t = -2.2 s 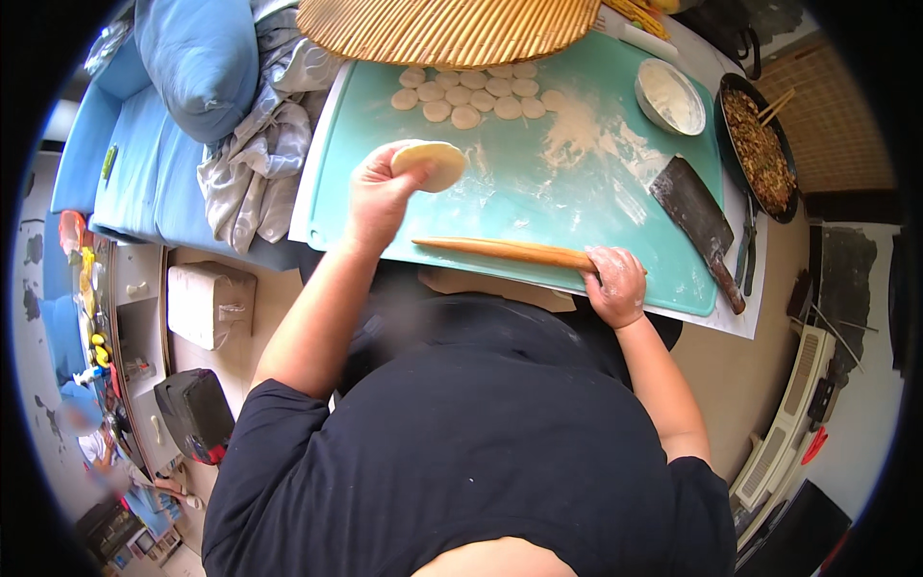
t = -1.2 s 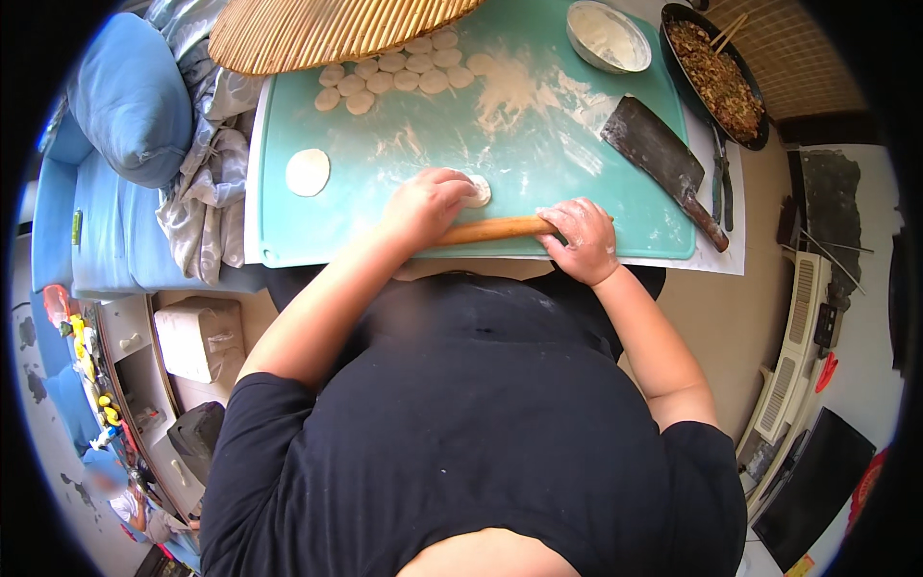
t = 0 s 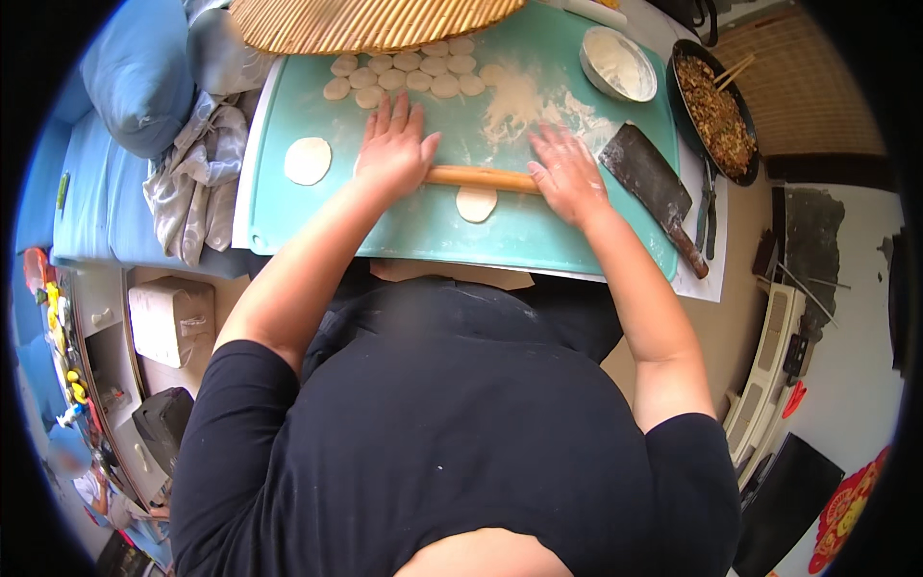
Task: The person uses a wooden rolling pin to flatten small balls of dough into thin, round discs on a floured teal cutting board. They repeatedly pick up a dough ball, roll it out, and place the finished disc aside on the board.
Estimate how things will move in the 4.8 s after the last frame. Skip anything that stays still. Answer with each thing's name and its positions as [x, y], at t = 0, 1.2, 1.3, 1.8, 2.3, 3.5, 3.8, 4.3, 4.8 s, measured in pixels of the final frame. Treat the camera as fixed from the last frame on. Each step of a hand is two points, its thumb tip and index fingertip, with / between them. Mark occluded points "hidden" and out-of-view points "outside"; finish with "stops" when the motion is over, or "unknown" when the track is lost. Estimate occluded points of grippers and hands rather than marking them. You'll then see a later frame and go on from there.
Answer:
wooden rolling pin: [479, 177] [481, 193] [488, 187] [494, 224] [493, 232] [492, 250] [495, 224] [507, 185] [550, 147]
round dough piece: [476, 201] [476, 201] [476, 201] [476, 201] [476, 201] [476, 201] [476, 201] [476, 201] [501, 196]
left hand: [432, 146]/[419, 111] [434, 165]/[419, 127] [437, 157]/[421, 119] [441, 192]/[426, 148] [436, 188]/[417, 144] [438, 225]/[424, 174] [443, 183]/[423, 140] [461, 182]/[456, 132] [485, 203]/[487, 151]
right hand: [531, 181]/[533, 144] [533, 202]/[534, 165] [542, 195]/[548, 158] [538, 230]/[544, 189] [537, 233]/[538, 194] [540, 266]/[542, 223] [550, 241]/[556, 201] [557, 216]/[568, 196] [582, 208]/[598, 198]

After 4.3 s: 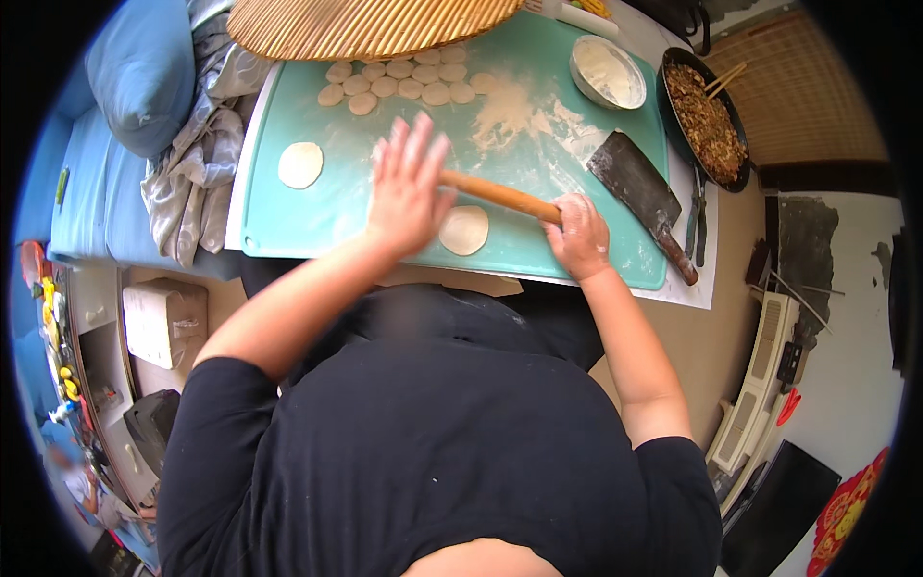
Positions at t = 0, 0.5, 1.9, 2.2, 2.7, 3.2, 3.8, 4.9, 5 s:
wooden rolling pin: [493, 192] [537, 153] [477, 232] [476, 201] [477, 227] [469, 246] [468, 203] [482, 246] [483, 252]
round dough piece: [463, 229] [478, 201] [471, 218] [471, 218] [471, 218] [471, 218] [471, 218] [471, 218] [475, 224]
left hand: [446, 188]/[442, 138] [471, 210]/[473, 157] [420, 217]/[409, 173] [422, 166]/[406, 129] [418, 199]/[406, 156] [408, 220]/[395, 177] [413, 166]/[392, 128] [449, 214]/[447, 175] [467, 225]/[466, 195]
right hand: [544, 223]/[555, 202] [569, 215]/[585, 203] [530, 245]/[529, 207] [533, 213]/[539, 175] [531, 239]/[534, 199] [520, 264]/[523, 218] [522, 210]/[525, 168] [532, 254]/[537, 215] [533, 266]/[538, 233]

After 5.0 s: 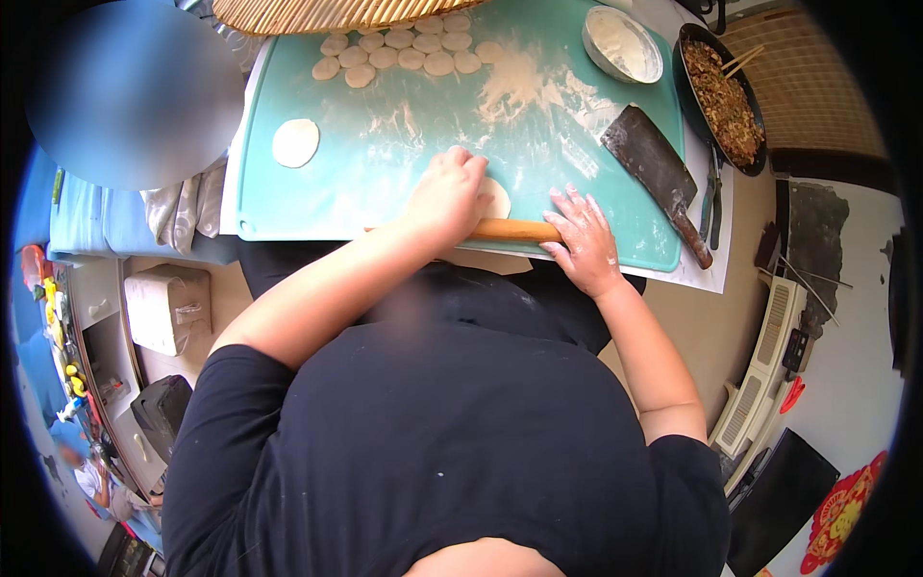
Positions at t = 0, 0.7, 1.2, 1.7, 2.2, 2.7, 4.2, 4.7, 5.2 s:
wooden rolling pin: [493, 229] [484, 223] [483, 213] [496, 215] [493, 210] [500, 211] [483, 215] [482, 211] [489, 183]
round dough piece: [487, 202] [446, 181] [305, 126] stops
round dough piece: [359, 75] [359, 75] [366, 69] [491, 112] [484, 193] stops
left hand: [477, 201]/[477, 170] [439, 173]/[435, 164] [393, 114]/[385, 73] [478, 151]/[484, 121] [459, 128]/[452, 113] [470, 189]/[487, 154] [429, 187]/[416, 144] [434, 183]/[422, 142] [440, 128]/[422, 94]
right hand: [545, 245]/[551, 211] [541, 234]/[543, 212] [538, 231]/[542, 206] [533, 232]/[540, 208] [531, 229]/[541, 205] [530, 229]/[538, 204] [524, 229]/[530, 183] [528, 230]/[529, 188] [543, 186]/[549, 145]

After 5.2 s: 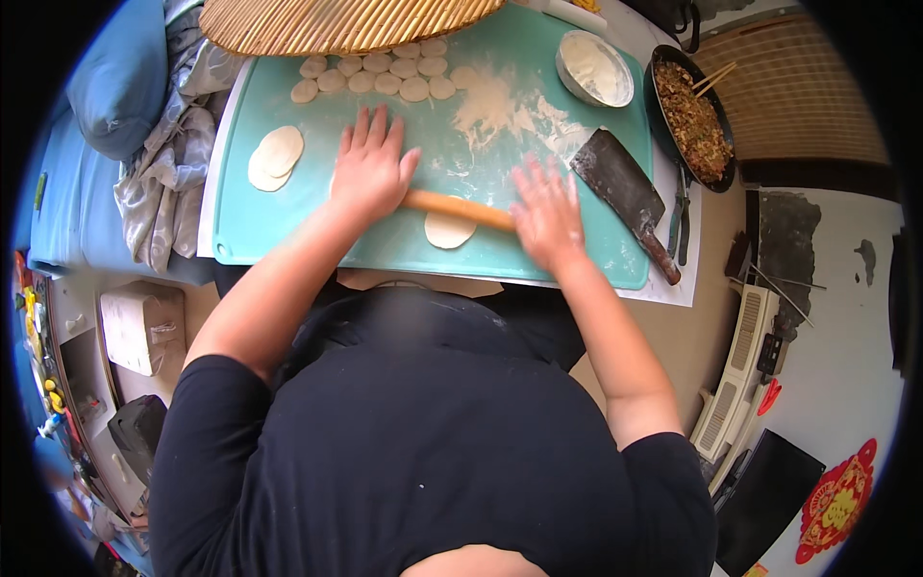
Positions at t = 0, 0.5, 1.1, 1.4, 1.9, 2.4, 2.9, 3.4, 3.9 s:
wooden rolling pin: [459, 208] [463, 210] [456, 248] [460, 223] [461, 249] [450, 241] [448, 215] [455, 199] [456, 208]
left hand: [412, 154]/[395, 119] [416, 151]/[405, 118] [399, 226]/[391, 181] [414, 177]/[397, 133] [413, 225]/[401, 178] [399, 208]/[381, 166] [400, 165]/[381, 129] [398, 132]/[377, 99] [404, 150]/[383, 115]
right hand: [512, 209]/[518, 169] [524, 208]/[536, 172] [504, 265]/[503, 224] [516, 226]/[523, 188] [508, 251]/[509, 211] [508, 254]/[509, 213] [507, 214]/[509, 176] [516, 190]/[521, 153] [519, 203]/[525, 169]

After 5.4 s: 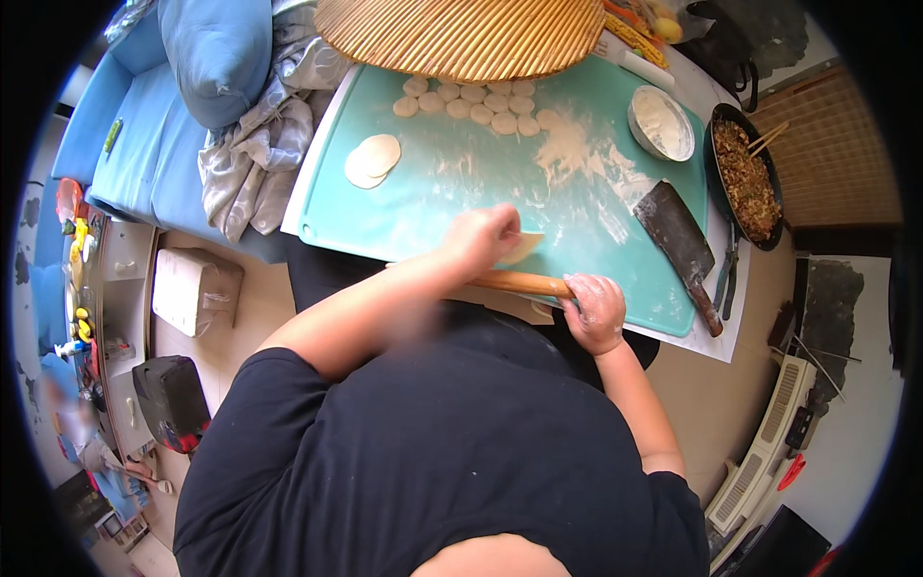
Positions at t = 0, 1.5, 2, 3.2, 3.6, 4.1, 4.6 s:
wooden rolling pin: [508, 280] [552, 208] [510, 209] [513, 215] [518, 222] [529, 210] [604, 195]
round dough piece: [516, 247] [366, 135] stops
round dough piece: [459, 108] [517, 231] [530, 233] stops
small dough ball: [482, 114] [482, 114] [482, 114] [482, 114] [482, 114] [482, 114] [515, 145]
left hand: [513, 238]/[511, 229] [504, 246]/[507, 221] [469, 167]/[465, 132] [475, 164]/[464, 129] [481, 171]/[468, 134] [498, 177]/[496, 139] [523, 208]/[539, 174]
right hand: [565, 297]/[568, 280] [596, 267]/[609, 252] [557, 209]/[574, 184] [563, 224]/[570, 190] [560, 235]/[566, 201] [566, 248]/[574, 217] [616, 264]/[635, 253]

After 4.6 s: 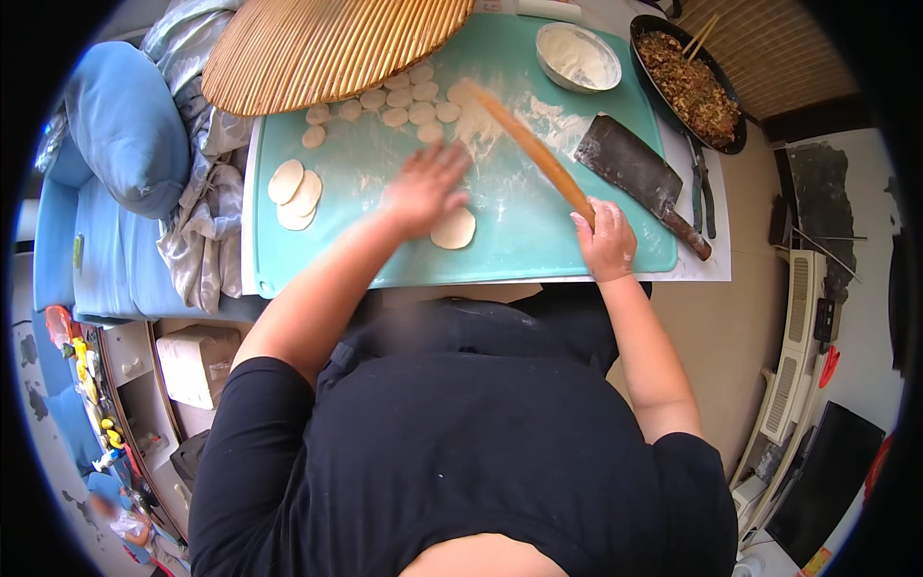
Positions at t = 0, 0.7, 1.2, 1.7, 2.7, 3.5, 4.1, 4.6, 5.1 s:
wooden rolling pin: [537, 150] [548, 140] [478, 227] [457, 245] [465, 208] [470, 227] [475, 227] [476, 253] [472, 260]
small dough ball: [430, 133] [448, 110] stops
left hand: [458, 192]/[463, 153] [462, 245]/[476, 202] [419, 234]/[411, 185] [408, 242]/[390, 204] [411, 177]/[391, 145] [416, 209]/[410, 175] [428, 206]/[415, 168] [425, 253]/[414, 210] [416, 261]/[406, 222]
right hand: [573, 216]/[589, 199] [581, 203]/[597, 193] [520, 252]/[529, 231] [504, 264]/[494, 223] [509, 219]/[509, 180] [504, 236]/[515, 210] [525, 235]/[521, 197] [527, 270]/[525, 230] [527, 273]/[520, 230]

